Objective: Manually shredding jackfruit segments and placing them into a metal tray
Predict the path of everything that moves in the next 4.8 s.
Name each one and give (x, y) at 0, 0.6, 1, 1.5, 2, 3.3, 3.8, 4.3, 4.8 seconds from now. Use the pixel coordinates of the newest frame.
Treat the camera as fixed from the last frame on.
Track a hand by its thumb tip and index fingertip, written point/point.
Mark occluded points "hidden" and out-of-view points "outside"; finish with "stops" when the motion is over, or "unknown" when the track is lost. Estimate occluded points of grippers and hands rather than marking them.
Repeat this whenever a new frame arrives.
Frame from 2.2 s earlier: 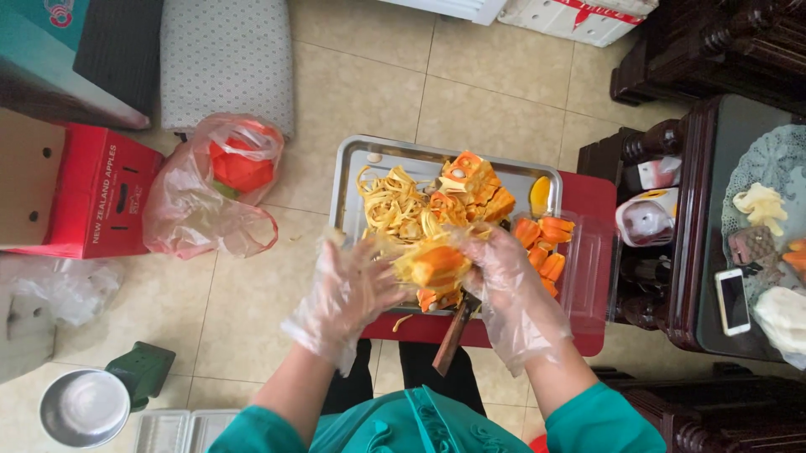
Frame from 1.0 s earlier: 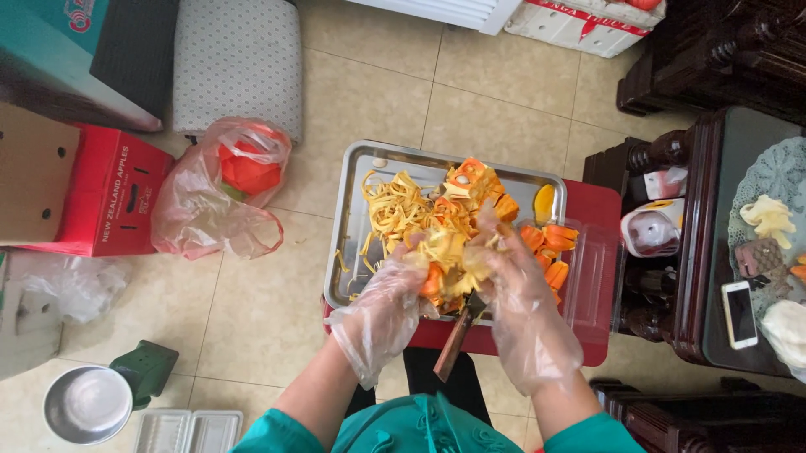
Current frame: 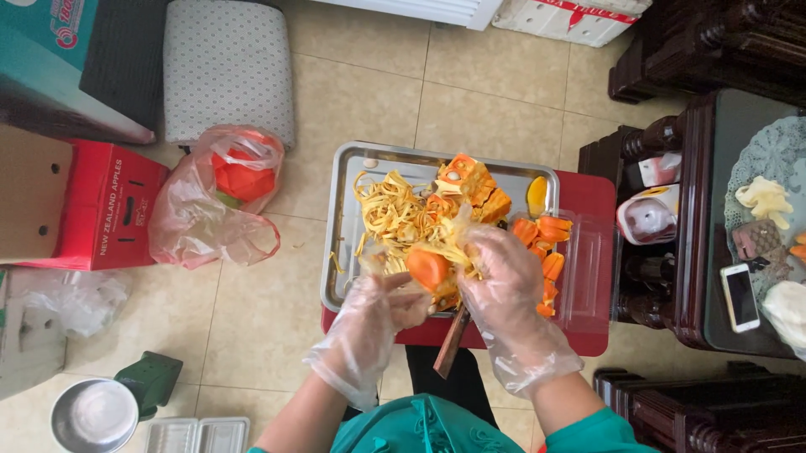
orange jackfruit pod: (427, 267) (417, 275) (415, 288) (395, 269) (412, 249) (469, 239) (415, 251) (418, 244) (415, 238)
left hand: (373, 254)/(416, 259) (429, 278)/(422, 249) (425, 287)/(430, 276) (392, 253)/(401, 253) (407, 243)/(415, 238) (386, 269)/(406, 221) (403, 224)/(432, 230) (410, 218)/(418, 214) (410, 230)/(417, 203)
right hand: (455, 254)/(463, 243) (460, 262)/(467, 242) (444, 249)/(446, 232) (432, 267)/(441, 215) (439, 251)/(440, 241) (472, 255)/(468, 222) (468, 253)/(471, 241) (447, 260)/(456, 246) (444, 243)/(447, 233)

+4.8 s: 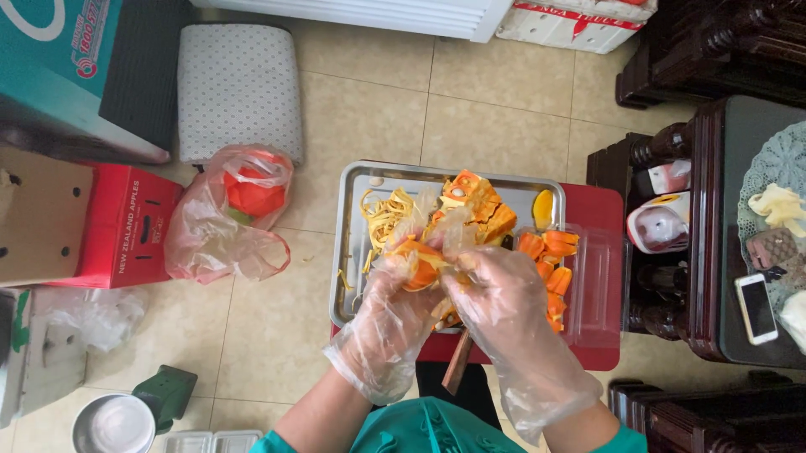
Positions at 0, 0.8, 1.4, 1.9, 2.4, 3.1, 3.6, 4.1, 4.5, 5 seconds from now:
orange jackfruit pod: (419, 264) (421, 278) (419, 283) (413, 289) (421, 293) (385, 260) (401, 272) (404, 274) (390, 255) (451, 272)
left hand: (415, 257)/(421, 228) (429, 265)/(435, 238) (426, 270)/(432, 239) (433, 310)/(441, 261) (431, 309)/(442, 268) (375, 268)/(386, 233) (377, 247)/(397, 220) (413, 299)/(372, 222) (401, 276)/(374, 222) (408, 257)/(430, 251)
right hand: (448, 269)/(450, 261) (458, 277)/(454, 281) (458, 289)/(440, 283) (448, 297)/(445, 286) (435, 298)/(449, 287) (474, 271)/(472, 271) (451, 263)/(447, 254) (451, 269)/(458, 234) (465, 276)/(477, 245) (449, 285)/(477, 234)

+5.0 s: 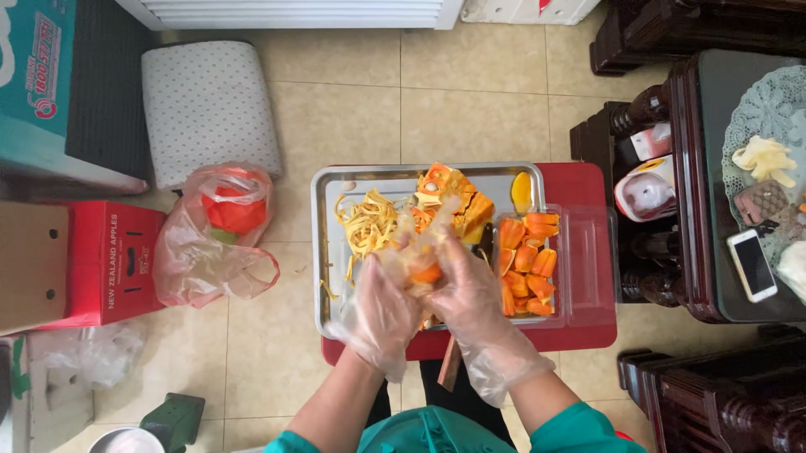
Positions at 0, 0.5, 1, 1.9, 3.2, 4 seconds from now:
orange jackfruit pod: (424, 269) (505, 255) (576, 255) hidden hidden hidden
left hand: (382, 258)/(405, 249) (359, 242)/(425, 229) (358, 237)/(369, 239) (363, 261)/(380, 258) (312, 265)/(345, 257) (335, 292)/(338, 300)
right hand: (420, 284)/(440, 229) (508, 251)/(505, 219) (589, 251)/(601, 235) (532, 265)/(538, 253) (327, 359)/(308, 330) (386, 259)/(382, 272)

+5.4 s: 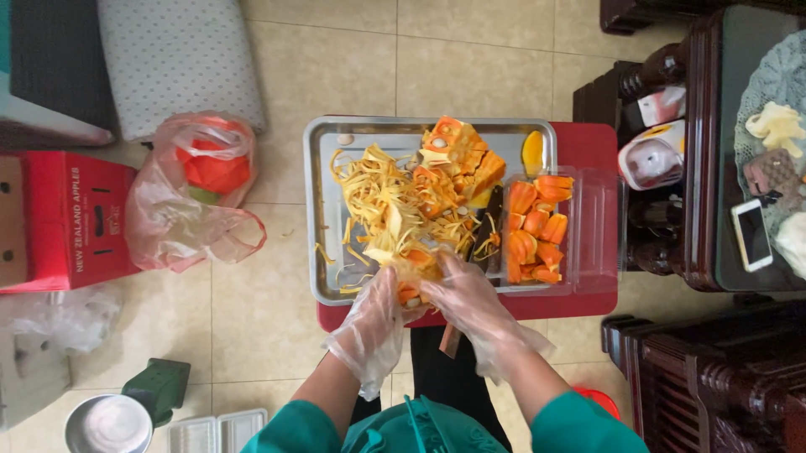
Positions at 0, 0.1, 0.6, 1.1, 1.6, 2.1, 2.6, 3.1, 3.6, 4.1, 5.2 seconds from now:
fibrous jackfruit chunk: (413, 272) (412, 267) (414, 270) (415, 260) (426, 263) (425, 263) (417, 258) (428, 241) (435, 274) stops
orange jackfruit pod with seed: hidden hidden hidden (386, 272) (398, 268) (393, 256) (381, 248) (346, 238) (374, 235) (405, 236) (417, 244)
left hand: (402, 267)/(407, 268) (401, 277)/(404, 262) (438, 291)/(424, 257) (398, 264)/(404, 252) (437, 304)/(406, 248) (390, 257)/(388, 242) (378, 254)/(378, 232) (330, 233)/(338, 230) (342, 227)/(380, 218) (373, 225)/(401, 213) (388, 241)/(401, 219)
right hand: (436, 293)/(435, 266) (441, 302)/(435, 268) (438, 278)/(440, 230) (429, 290)/(438, 249) (461, 261)/(464, 236) (458, 229)/(447, 236) (428, 208)/(421, 214) (445, 215)/(450, 228) (435, 248)/(439, 213) (433, 253)/(432, 232) (458, 258)/(457, 231)

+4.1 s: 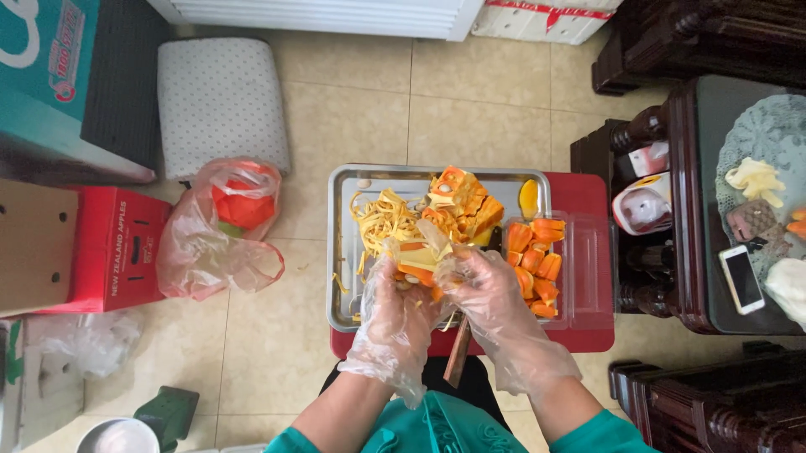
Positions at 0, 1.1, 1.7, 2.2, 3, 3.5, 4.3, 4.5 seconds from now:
orange jackfruit pod with seed: (417, 264) (427, 269) (419, 278) (413, 269) (395, 260) (409, 263) (399, 255) (408, 254)
left hand: (390, 254)/(413, 245) (404, 265)/(414, 248) (410, 261)/(432, 260) (421, 247)/(399, 239) (369, 249)/(391, 237) (383, 254)/(403, 238) (371, 247)/(396, 230) (377, 246)/(401, 229)
right hand: (440, 279)/(440, 260) (461, 281)/(460, 258) (423, 302)/(420, 294) (426, 279)/(427, 229) (430, 273)/(433, 249) (445, 275)/(440, 264) (458, 264)/(464, 256) (431, 268)/(441, 268)

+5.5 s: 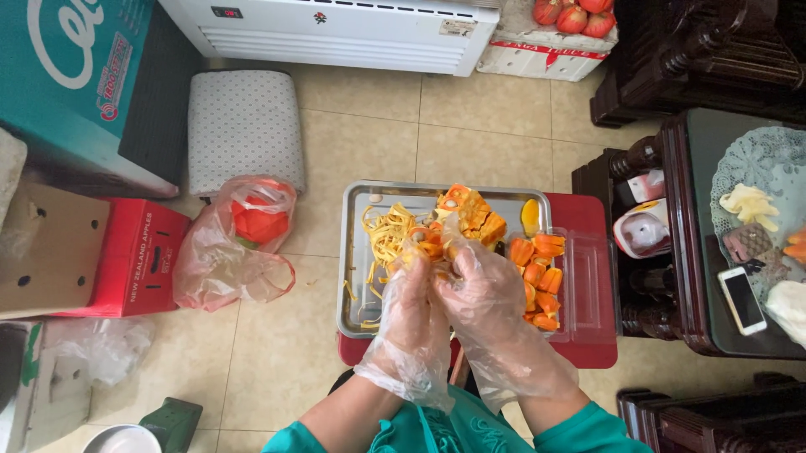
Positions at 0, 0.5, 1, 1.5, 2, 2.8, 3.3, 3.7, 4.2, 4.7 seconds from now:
orange jackfruit pod with seed: (429, 243) (431, 239) (434, 244) (427, 247) (428, 248) (435, 261) (441, 274) (442, 282) (433, 293) (425, 292)
left hand: (421, 249)/(432, 222) (426, 237)/(443, 220) (415, 234)/(441, 219) (438, 258)/(426, 220) (419, 236)/(434, 227) (454, 270)/(443, 236) (462, 289)/(439, 246) (468, 291)/(441, 256) (457, 288)/(448, 250) (427, 275)/(432, 251)
right hand: (435, 266)/(452, 264) (438, 261)/(447, 243) (463, 251)/(463, 251) (454, 254)/(458, 246) (459, 255)/(463, 267) (487, 258)/(483, 240) (472, 277)/(468, 269) (476, 280)/(475, 277) (474, 290)/(474, 279) (480, 295)/(475, 277)

